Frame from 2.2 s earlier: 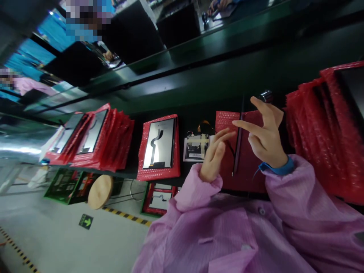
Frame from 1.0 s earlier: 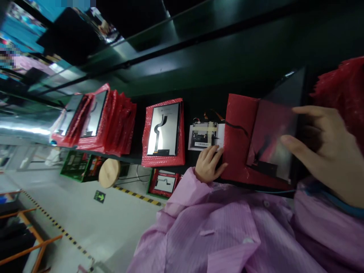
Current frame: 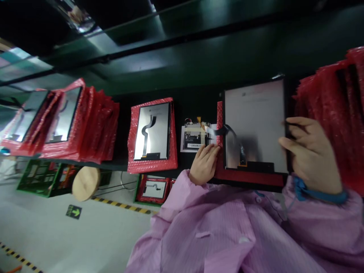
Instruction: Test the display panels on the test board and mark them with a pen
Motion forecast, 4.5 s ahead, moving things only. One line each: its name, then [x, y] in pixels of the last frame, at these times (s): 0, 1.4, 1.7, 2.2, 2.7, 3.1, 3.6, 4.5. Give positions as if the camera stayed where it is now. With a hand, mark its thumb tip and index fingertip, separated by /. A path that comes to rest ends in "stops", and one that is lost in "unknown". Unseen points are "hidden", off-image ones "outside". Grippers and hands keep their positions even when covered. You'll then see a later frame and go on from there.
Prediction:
display panel with black ribbon cable: [255, 127] [245, 133] [245, 133] [245, 133] [243, 134] [249, 131] [148, 129] [149, 133]
red bubble wrap sleeve: [251, 143] [251, 143] [251, 143] [251, 143] [245, 141] [249, 135] [150, 134] [150, 137]
orange flex connector cable: [204, 125] [213, 126] [213, 125] [201, 105] stops
left hand: [214, 158]/[221, 145] [216, 126]/[215, 131] [216, 126]/[215, 131] [212, 141]/[197, 124] [234, 162]/[219, 142] [235, 159]/[231, 151] [136, 140]/[132, 143] [253, 169]/[255, 165]
right hand: [274, 138]/[286, 121] [219, 131]/[217, 133] [218, 130]/[217, 133] [253, 103]/[245, 99] [243, 98]/[239, 101] [270, 73]/[259, 77] [241, 108]/[236, 99] [287, 131]/[284, 114]

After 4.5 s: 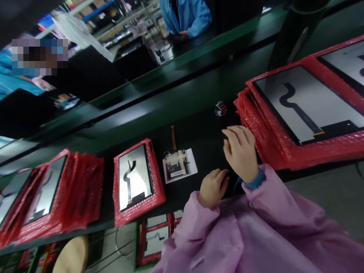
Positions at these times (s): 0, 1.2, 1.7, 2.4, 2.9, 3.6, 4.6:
display panel with black ribbon cable: [304, 104] [260, 141] [216, 149] stops
red bubble wrap sleeve: [307, 110] [262, 145] [218, 153] stops
orange flex connector cable: [173, 138] [173, 138] [173, 138] [170, 136] [166, 134] [186, 147] [192, 150]
left hand: [228, 176]/[230, 172] [243, 159]/[237, 151] [208, 168]/[204, 160] [174, 137]/[164, 131] [166, 132]/[169, 136] [188, 145]/[188, 150] [192, 151]/[193, 154]
right hand: [229, 140]/[221, 130] [266, 196]/[260, 191] [233, 181]/[230, 166] [208, 157]/[204, 136] [202, 159]/[196, 139] [196, 150]/[203, 155] [196, 150]/[199, 154]

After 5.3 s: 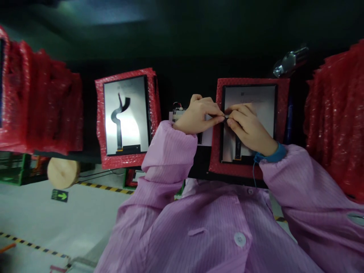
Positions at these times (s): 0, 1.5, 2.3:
display panel with black ribbon cable: [249, 124] [249, 124] [204, 128]
orange flex connector cable: [220, 116] [202, 110] hidden
left hand: [223, 119]/[221, 121] [206, 143]/[205, 132] [186, 114]/[201, 103]
right hand: [228, 120]/[226, 125] [265, 163]/[271, 150] [227, 160]/[224, 135]

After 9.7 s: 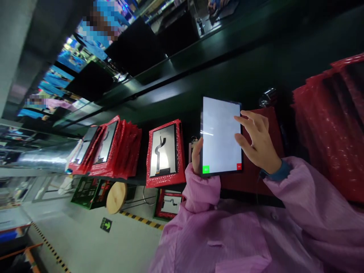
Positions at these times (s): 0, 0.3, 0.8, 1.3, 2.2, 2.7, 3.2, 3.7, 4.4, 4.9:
display panel with black ribbon cable: [221, 136] [237, 135] [239, 137] [241, 137] [238, 137] [246, 150] [258, 140] [250, 143] stops
orange flex connector cable: hidden [209, 126] [209, 126] [209, 126] [209, 126] [209, 126] [209, 126] [209, 126] [218, 143] [218, 142]
left hand: [201, 136]/[221, 133] [239, 133]/[242, 118] [209, 158]/[202, 145] [204, 144]/[205, 140] [207, 160]/[211, 154] [227, 176]/[229, 161] [228, 172]/[228, 154] [218, 156]/[224, 152] [219, 142]/[219, 148] [219, 142]/[219, 147]
right hand: [236, 135]/[233, 118] [247, 141]/[227, 118] [237, 139]/[225, 120] [238, 139]/[226, 120] [240, 138]/[227, 121] [247, 142]/[242, 119] [276, 149]/[290, 116] [251, 145]/[254, 130] [224, 145]/[223, 148] [222, 143]/[223, 148]

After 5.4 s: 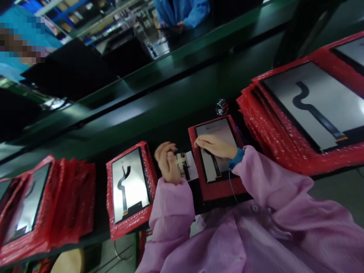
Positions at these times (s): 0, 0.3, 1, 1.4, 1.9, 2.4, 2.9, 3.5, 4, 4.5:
display panel with black ribbon cable: [218, 149] [215, 150] [218, 149] [211, 155] [114, 187] [121, 188] [130, 189] stops
red bubble wrap sleeve: [220, 156] [217, 156] [220, 157] [213, 162] [116, 197] [124, 196] [133, 196] stops
display panel with black ribbon cable: [316, 106] [316, 106] [316, 106] [316, 106] [316, 106] [316, 106] [316, 106] [316, 106] [316, 106] [262, 147]
red bubble wrap sleeve: [316, 112] [316, 112] [316, 112] [316, 112] [316, 112] [316, 112] [316, 112] [316, 112] [325, 121] [268, 154]
orange flex connector cable: [179, 146] [171, 140] stops
left hand: [172, 154]/[174, 150] [215, 177]/[208, 161] [220, 176]/[189, 161] [196, 177]/[198, 177] [111, 190]/[110, 194] unknown
right hand: [196, 142]/[196, 147] [213, 123]/[208, 121] [213, 111]/[208, 112] [211, 111]/[207, 112] [219, 112]/[219, 95] [223, 114]/[219, 97] [216, 117]/[219, 98] [304, 163]/[312, 151] [335, 168]/[325, 171] unknown

